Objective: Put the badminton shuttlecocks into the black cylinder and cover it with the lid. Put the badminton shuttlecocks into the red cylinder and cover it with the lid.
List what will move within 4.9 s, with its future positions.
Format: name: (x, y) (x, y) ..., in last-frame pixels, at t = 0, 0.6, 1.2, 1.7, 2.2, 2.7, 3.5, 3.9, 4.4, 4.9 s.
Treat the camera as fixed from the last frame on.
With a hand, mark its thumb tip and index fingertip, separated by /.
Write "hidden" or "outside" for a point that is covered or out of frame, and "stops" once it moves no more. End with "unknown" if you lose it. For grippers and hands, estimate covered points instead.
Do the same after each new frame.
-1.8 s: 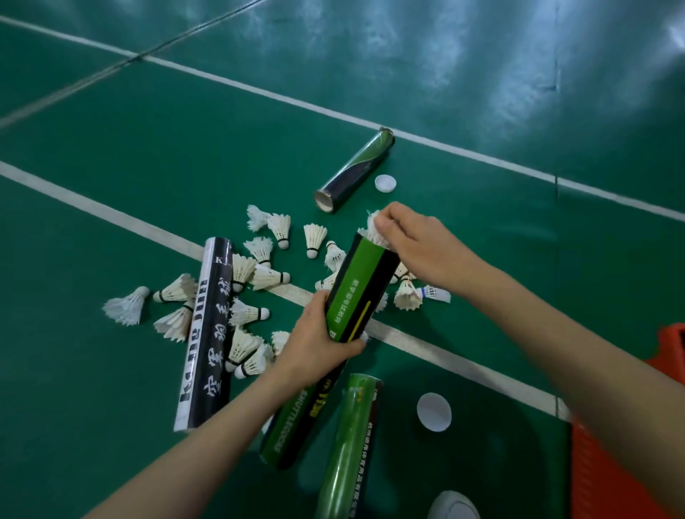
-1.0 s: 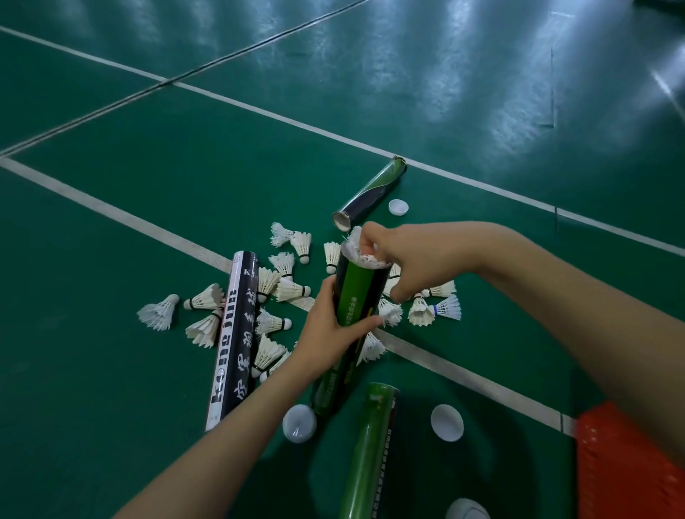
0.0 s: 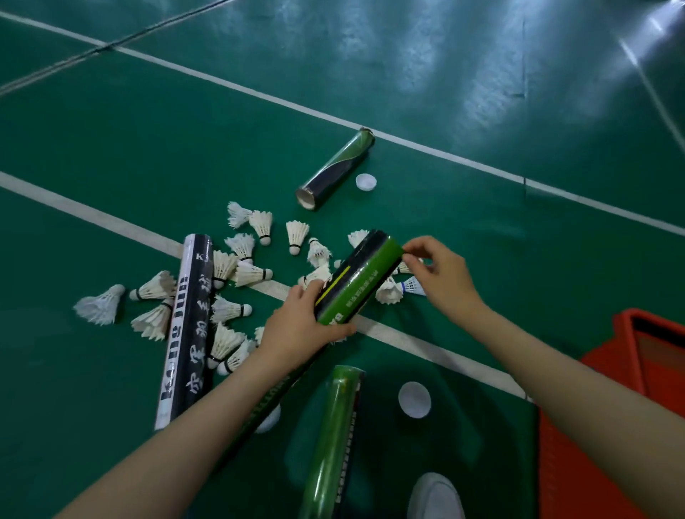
black and green shuttlecock tube: (305, 340) (267, 390) (278, 382) (269, 372) (258, 359) (241, 374) (376, 388) (394, 408) (329, 347) (329, 347)
white plastic lid: (414, 399) (405, 399) (388, 294) (364, 255) (362, 252) hidden hidden hidden hidden hidden
left hand: (356, 327)/(328, 285) (331, 385)/(313, 335) (329, 369)/(305, 316) (332, 347)/(300, 300) (326, 337)/(295, 289) (327, 343)/(297, 293) (396, 339)/(378, 313) (360, 377)/(329, 348) (368, 323)/(353, 313) (301, 275)/(297, 269)
right hand: (403, 263)/(399, 260) (407, 417)/(401, 377) (388, 282)/(380, 281) (365, 254)/(352, 242) (349, 254)/(346, 236) (363, 257)/(351, 249) (402, 265)/(399, 269) (383, 310)/(381, 314) (367, 281)/(372, 292) (329, 260)/(326, 252)

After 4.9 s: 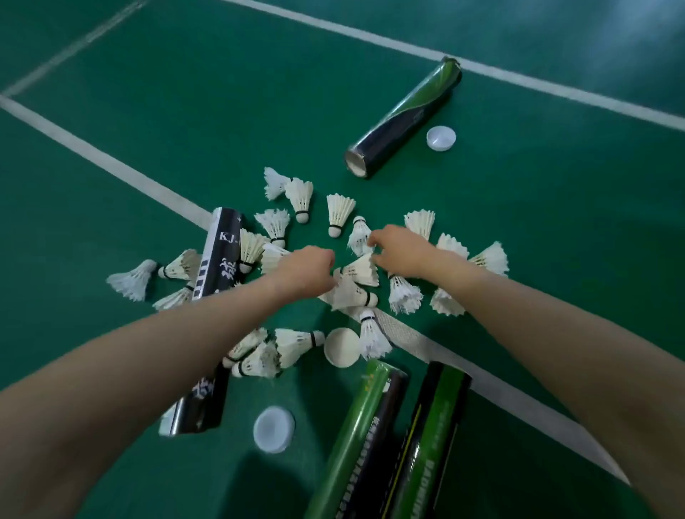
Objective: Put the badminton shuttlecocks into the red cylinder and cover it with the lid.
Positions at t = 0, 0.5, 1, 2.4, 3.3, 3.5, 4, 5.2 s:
red, white and black shuttlecock tube: (208, 316) (204, 325) (212, 318) (240, 300) (238, 309) (240, 309) (237, 315) (211, 341)
white feather shuttlecock: (361, 271) (361, 271) (329, 274) (312, 258) stops
white feather shuttlecock: (351, 293) (351, 293) (351, 293) (351, 293) (351, 293) (357, 305) (353, 294) (277, 253)
left hand: (332, 275)/(330, 264) (241, 287)/(246, 246) (236, 289)/(189, 262) (276, 283)/(262, 243) (264, 282)/(260, 267) (265, 298)/(256, 254) (259, 309)/(248, 258) (235, 347)/(233, 284)
right hand: (371, 255)/(370, 242) (349, 252)/(349, 255) (322, 264)/(316, 261) (289, 224)/(328, 189) (339, 269)/(350, 254) (336, 283)/(359, 277) (360, 303)/(344, 283) (274, 223)/(258, 241)

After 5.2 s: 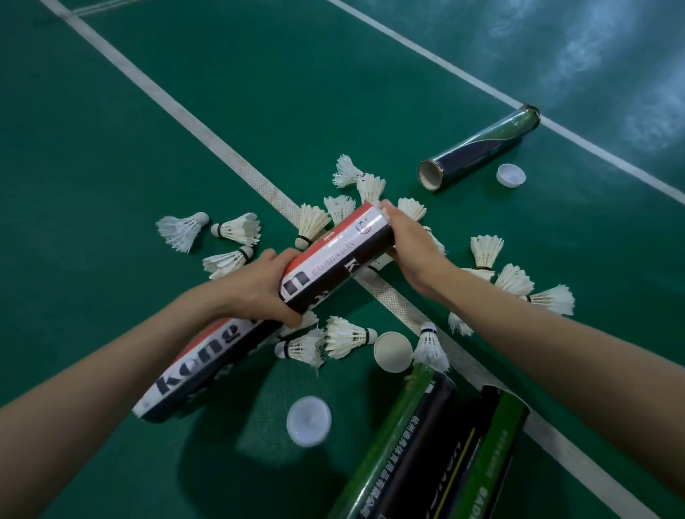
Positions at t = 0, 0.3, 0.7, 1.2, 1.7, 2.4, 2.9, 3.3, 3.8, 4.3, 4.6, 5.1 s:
red, white and black shuttlecock tube: (268, 310) (247, 299) (233, 324) (225, 339) (225, 343) (210, 340) (189, 343) (202, 340) (213, 335) (191, 336) (181, 340) (181, 347)
white feather shuttlecock: (369, 236) (352, 214) (331, 242) hidden hidden hidden hidden hidden hidden hidden hidden hidden
white feather shuttlecock: (348, 337) (348, 337) (348, 337) (340, 336) (371, 235) (328, 250) hidden hidden hidden hidden hidden hidden
white feather shuttlecock: (294, 321) (294, 321) (294, 321) (294, 321) (294, 321) (294, 321) (290, 312) (354, 247) (332, 249) hidden hidden hidden
white feather shuttlecock: hidden hidden hidden hidden hidden (301, 279) (301, 279) (303, 273) (306, 266) (308, 261) (303, 279) (317, 287)
left hand: (303, 322)/(308, 256) (288, 319)/(284, 255) (275, 336)/(268, 272) (287, 339)/(259, 281) (281, 336)/(252, 287) (272, 330)/(239, 281) (249, 328)/(214, 282) (263, 332)/(238, 280) (275, 334)/(254, 278) (246, 324)/(216, 278) (240, 324)/(209, 281) (240, 329)/(207, 287)
right hand: (381, 203)/(357, 218) (359, 203)/(335, 220) (349, 236)/(320, 243) (352, 340)/(323, 306) (359, 238)/(373, 237) (332, 238)/(317, 242) (292, 305)/(301, 302) (363, 234)/(368, 239) (330, 220)/(315, 216) (327, 275)/(305, 246) (311, 289)/(307, 255) (328, 294)/(304, 252)

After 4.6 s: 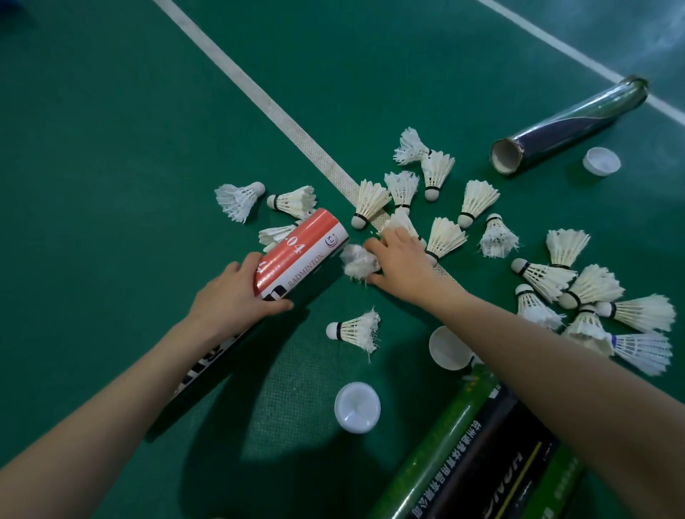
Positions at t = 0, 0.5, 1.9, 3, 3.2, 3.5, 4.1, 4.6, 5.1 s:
red, white and black shuttlecock tube: (238, 312) (237, 319) (265, 315) (261, 319) (264, 311) (262, 310) (249, 316) (276, 321) (280, 319)
white feather shuttlecock: (361, 261) (377, 272) (393, 227) hidden hidden hidden hidden hidden hidden
white feather shuttlecock: (400, 225) (400, 225) hidden (386, 220) (374, 217) hidden hidden hidden hidden
white feather shuttlecock: (369, 202) (369, 202) (369, 202) (369, 202) (369, 202) (369, 198) (370, 228) (427, 220) (420, 238)
left hand: (296, 302)/(266, 255) (296, 307)/(264, 260) (327, 309)/(299, 259) (325, 315)/(298, 260) (330, 307)/(299, 256) (325, 300)/(295, 255) (311, 303)/(278, 258) (339, 321)/(313, 266) (349, 319)/(325, 256)
right hand: (367, 272)/(365, 236) (385, 279)/(363, 233) (391, 213)/(385, 200) (391, 198)/(382, 214) (385, 196)/(362, 199) (382, 202)/(383, 195) (376, 232)/(378, 221) (446, 200)/(440, 195) (436, 177)/(390, 193)

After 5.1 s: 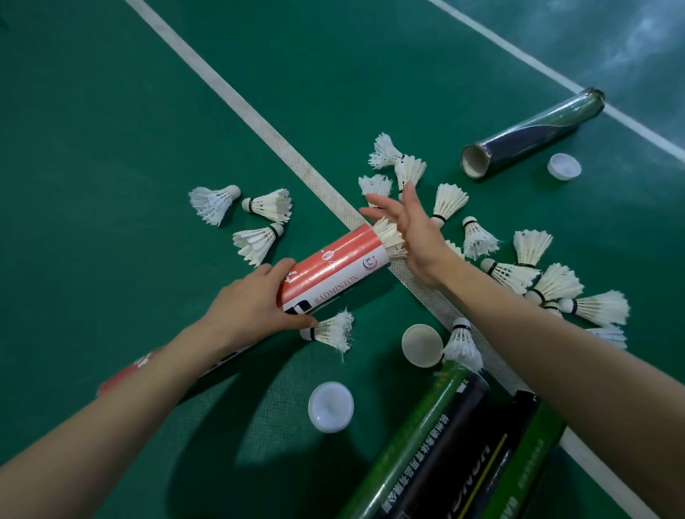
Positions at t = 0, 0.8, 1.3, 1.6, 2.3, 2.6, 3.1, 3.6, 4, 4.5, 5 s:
red, white and black shuttlecock tube: (253, 319) (257, 334) (257, 321) (259, 323) (261, 302) (254, 304) (246, 312) (270, 308) (268, 309) (233, 308) (165, 320)
white feather shuttlecock: (438, 258) (436, 260) (388, 223) (390, 229) hidden hidden hidden hidden hidden hidden hidden
white feather shuttlecock: (375, 188) (375, 188) (375, 188) (375, 188) (375, 188) (373, 191) (378, 215) (406, 205) (391, 215) (332, 207) hidden
left hand: (321, 317)/(299, 256) (337, 333)/(314, 276) (324, 315)/(299, 269) (323, 321)/(308, 271) (325, 301)/(305, 259) (320, 299)/(297, 253) (311, 307)/(284, 259) (334, 307)/(307, 253) (333, 309)/(307, 250) (295, 298)/(267, 251) (226, 272)/(187, 245)
right hand: (402, 179)/(360, 194) (432, 263)/(447, 239) (391, 211)/(385, 226) (393, 211)/(397, 222) (371, 189)/(339, 204) (366, 187)/(376, 160) (373, 228)/(382, 226) (390, 203)/(402, 161) (397, 180)/(367, 180) (338, 187)/(317, 190) (276, 200)/(267, 199)

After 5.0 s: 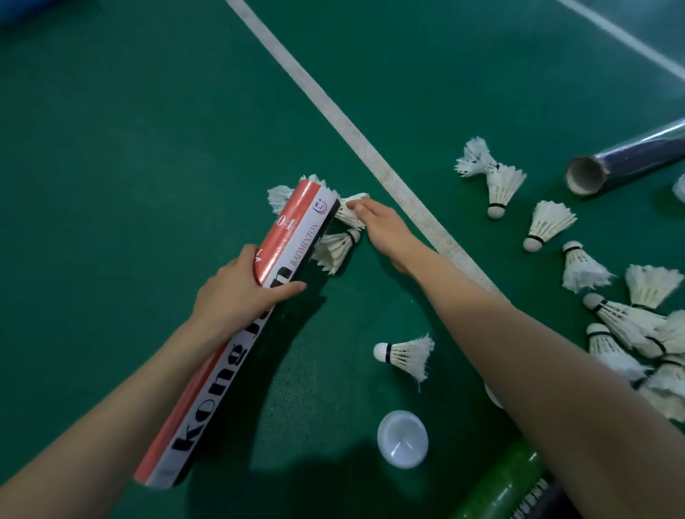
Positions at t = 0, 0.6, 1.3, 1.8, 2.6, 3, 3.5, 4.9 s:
red, white and black shuttlecock tube: (242, 326) (292, 325) (350, 330) (317, 329) (236, 340) (281, 351) (372, 343) (299, 354)
white feather shuttlecock: (351, 210) (460, 205) (498, 236) hidden hidden hidden hidden hidden
white feather shuttlecock: (336, 249) (336, 249) (336, 249) (336, 249) (358, 277) (457, 281) (534, 256) hidden
white feather shuttlecock: (407, 354) (407, 354) (407, 354) (407, 354) (407, 354) (407, 354) (407, 354) (454, 308)
left hand: (306, 283)/(265, 248) (363, 313)/(332, 262) (418, 340)/(392, 275) (384, 333)/(357, 274) (310, 291)/(268, 254) (361, 320)/(321, 276) (442, 352)/(413, 277) (375, 344)/(341, 289)
right hand: (359, 207)/(348, 204) (462, 192)/(472, 172) (536, 184)/(478, 190) (440, 209)/(410, 211) (376, 284)/(352, 251) (458, 296)/(451, 258) (528, 245)/(501, 235) (453, 317)/(469, 288)

